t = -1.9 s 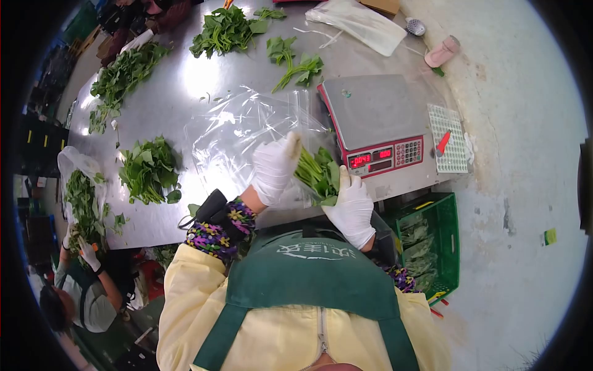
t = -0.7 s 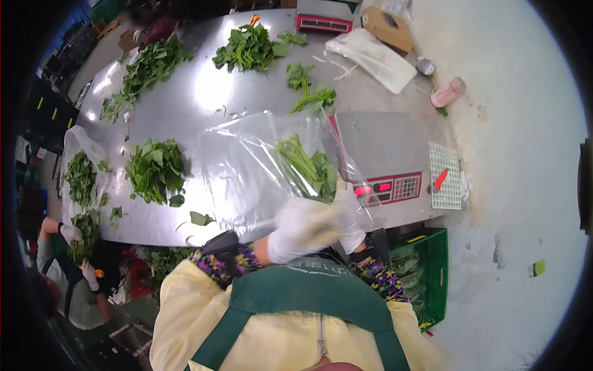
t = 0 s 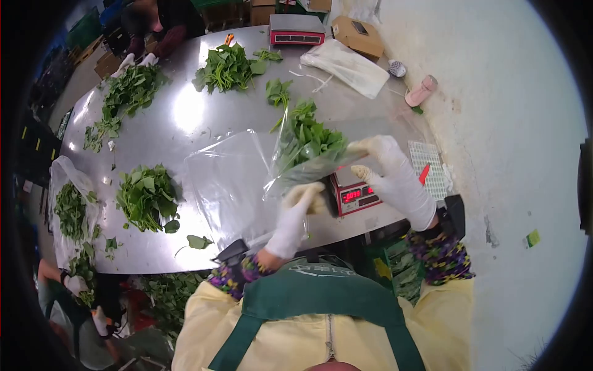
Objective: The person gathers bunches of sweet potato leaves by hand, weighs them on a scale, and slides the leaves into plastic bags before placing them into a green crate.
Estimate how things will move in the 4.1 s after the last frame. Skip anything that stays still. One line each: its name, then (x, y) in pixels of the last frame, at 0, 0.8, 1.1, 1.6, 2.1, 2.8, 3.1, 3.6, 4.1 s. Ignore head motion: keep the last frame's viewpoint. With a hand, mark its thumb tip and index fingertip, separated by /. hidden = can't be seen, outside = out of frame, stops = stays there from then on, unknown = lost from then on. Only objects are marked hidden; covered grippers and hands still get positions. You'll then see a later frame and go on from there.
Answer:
bunch of sweet potato leaves: (310, 144) (278, 152) (266, 154) (342, 149) (371, 143) (364, 145) stops
clear plastic bag: (310, 153) (282, 159) (273, 160) (342, 143) (371, 141) (364, 146) stops
clear plastic bag with white label: hidden (399, 94) (371, 149) (371, 149) hidden hidden hidden hidden hidden
left hand: (307, 187)/(313, 182) (231, 132)/(242, 126) (204, 139)/(213, 130) (260, 84)/(272, 90) (342, 172)/(348, 166) (329, 190)/(336, 196) (323, 191)/(330, 195) (326, 187)/(336, 189) (321, 187)/(329, 191)
right hand: (353, 172)/(354, 147) (471, 136)/(469, 131) (406, 183)/(402, 164) (402, 107)/(396, 107) (405, 175)/(404, 173) (366, 165)/(366, 142) (346, 197)/(348, 194) (325, 198)/(330, 192) (361, 249)/(366, 250)

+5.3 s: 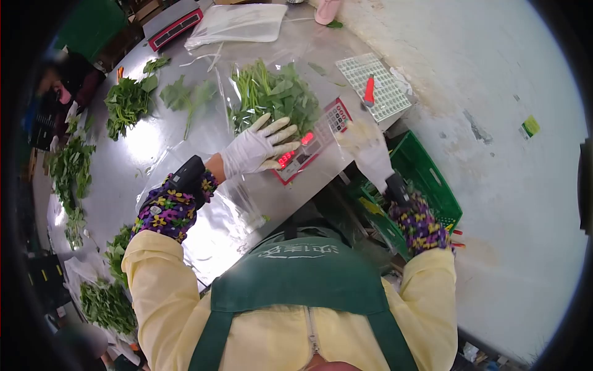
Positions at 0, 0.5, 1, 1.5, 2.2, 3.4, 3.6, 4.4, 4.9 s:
bunch of sweet potato leaves: (273, 100) (270, 105) (273, 102) (284, 99) (289, 88) (344, 115) (369, 132) (392, 166) (410, 161)
clear plastic bag: (275, 104) (270, 105) (273, 100) (283, 95) (287, 85) (343, 113) (370, 131) (391, 167) (410, 162)
left hand: (280, 163)/(298, 139) (246, 188)/(256, 173) (221, 136)/(232, 140) (321, 163)/(327, 133) (259, 103)/(252, 100) (306, 111)/(309, 115) (336, 126)/(333, 127) (394, 179)/(386, 179) (395, 175)/(389, 175)
right hand: (352, 147)/(337, 134) (338, 147)/(323, 144) (327, 113)/(321, 119) (330, 107)/(325, 112) (309, 131)/(298, 96) (397, 143)/(393, 126) (388, 165)/(381, 141) (400, 167)/(399, 170) (405, 168)/(418, 162)

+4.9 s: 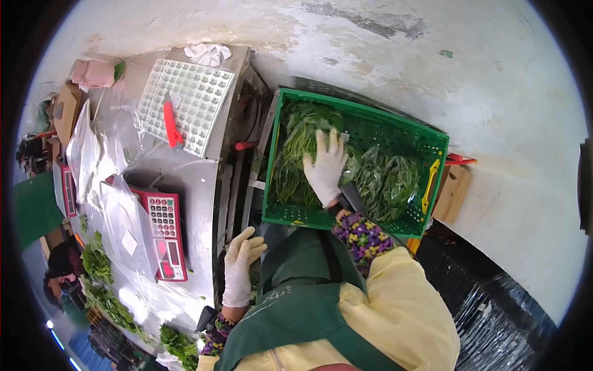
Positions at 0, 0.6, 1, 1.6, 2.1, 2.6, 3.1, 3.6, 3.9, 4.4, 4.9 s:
bunch of sweet potato leaves: (178, 344) (178, 344) (178, 344) (175, 338) (166, 353) (149, 339) (157, 332) (154, 326) (141, 322) (122, 243) (115, 259)
left hand: (246, 242)/(251, 230) (235, 260)/(239, 246) (193, 299)/(190, 289) (186, 338)/(187, 354) (174, 349)/(175, 346) (161, 339)/(156, 331) (160, 335)/(155, 326) (161, 335)/(155, 326) (154, 335)/(148, 326) (129, 259)/(120, 259) (130, 278)/(112, 280)
right hand: (304, 157)/(321, 133) (295, 160)/(296, 141) (210, 187)/(198, 172) (131, 249)/(123, 241) (133, 252)/(122, 245) (141, 243)/(126, 237) (138, 247)/(124, 242) (135, 249)/(121, 244) (138, 243)/(123, 239) (99, 230)/(88, 225) (137, 260)/(113, 255)

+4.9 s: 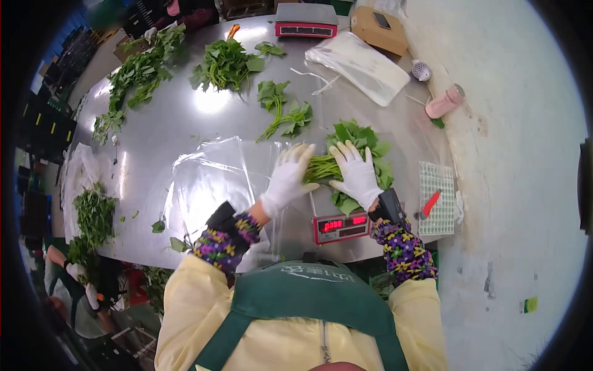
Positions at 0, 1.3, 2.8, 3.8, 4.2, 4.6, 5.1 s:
few sweet potato leaf sprigs: (283, 109) (345, 94) hidden hidden hidden hidden hidden
loose pile of sweet potato leaves: (225, 65) (225, 65) (223, 65) (248, 94) (245, 92) stops
left hand: (315, 176)/(312, 148) (308, 122)/(316, 131) (216, 82)/(205, 85) (255, 114)/(252, 115) (242, 110)/(239, 110) (221, 113)/(223, 119) (190, 131)/(203, 125)
right hand: (333, 184)/(334, 148) (361, 184)/(363, 160) (236, 95)/(239, 84) (266, 121)/(273, 121) (247, 136)/(252, 133) (243, 121)/(246, 118) (235, 132)/(242, 136)

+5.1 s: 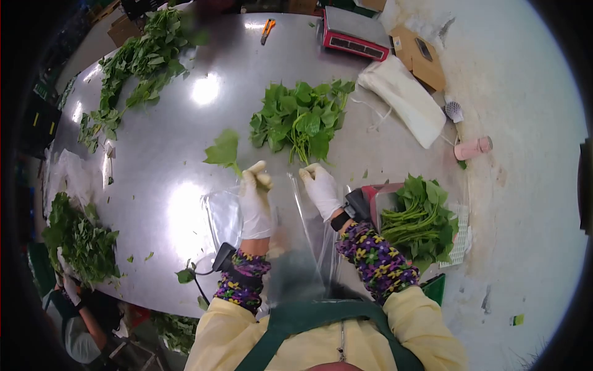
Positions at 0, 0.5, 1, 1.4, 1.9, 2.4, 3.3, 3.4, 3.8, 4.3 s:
small bunch of sweet potato leaves: (225, 153) (276, 157) (238, 170) (281, 155) (231, 182) (245, 179) (252, 194) (253, 195) (245, 211) (226, 219)
left hand: (244, 171)/(261, 163) (276, 177)/(292, 176) (238, 181)/(253, 177) (270, 176)/(283, 172) (231, 182)/(244, 176) (265, 179)/(277, 177) (264, 212)/(274, 220) (263, 217)/(272, 226) (249, 234)/(255, 244) (232, 244)/(236, 250)
right hand: (296, 173)/(301, 175) (285, 193)/(291, 191) (298, 159)/(306, 160) (293, 189)/(299, 189) (312, 151)/(320, 146) (309, 166)/(313, 168) (317, 182)/(323, 181) (320, 182)/(326, 182) (327, 184)/(335, 184) (352, 185)/(357, 184)

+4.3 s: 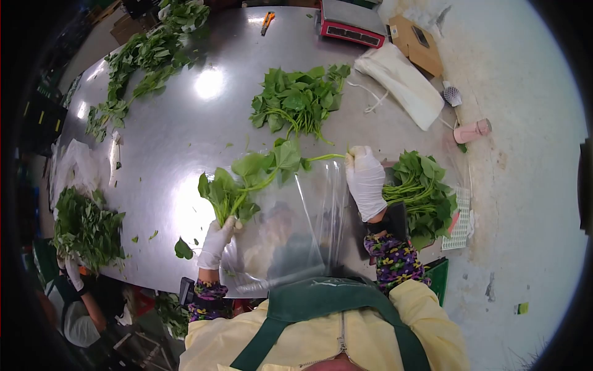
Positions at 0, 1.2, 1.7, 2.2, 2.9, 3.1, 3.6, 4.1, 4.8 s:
small bunch of sweet potato leaves: (228, 193) (243, 198) (236, 217) (232, 233) (245, 247) (246, 241) (226, 237) (241, 230) (234, 193)
left hand: (233, 217)/(237, 224) (262, 201)/(274, 200) (238, 218)/(245, 211) (229, 250)/(240, 243) (260, 252)/(270, 245) (262, 253)/(271, 245) (249, 236)/(256, 235) (284, 243)/(286, 243) (259, 228)/(269, 232)
right hand: (346, 156)/(351, 155) (393, 220)/(395, 220) (354, 232)/(354, 231) (397, 199)/(389, 202) (291, 253)/(298, 250) (287, 255)/(292, 252) (290, 275)/(295, 277) (282, 245)/(289, 240) (250, 253)/(250, 243)

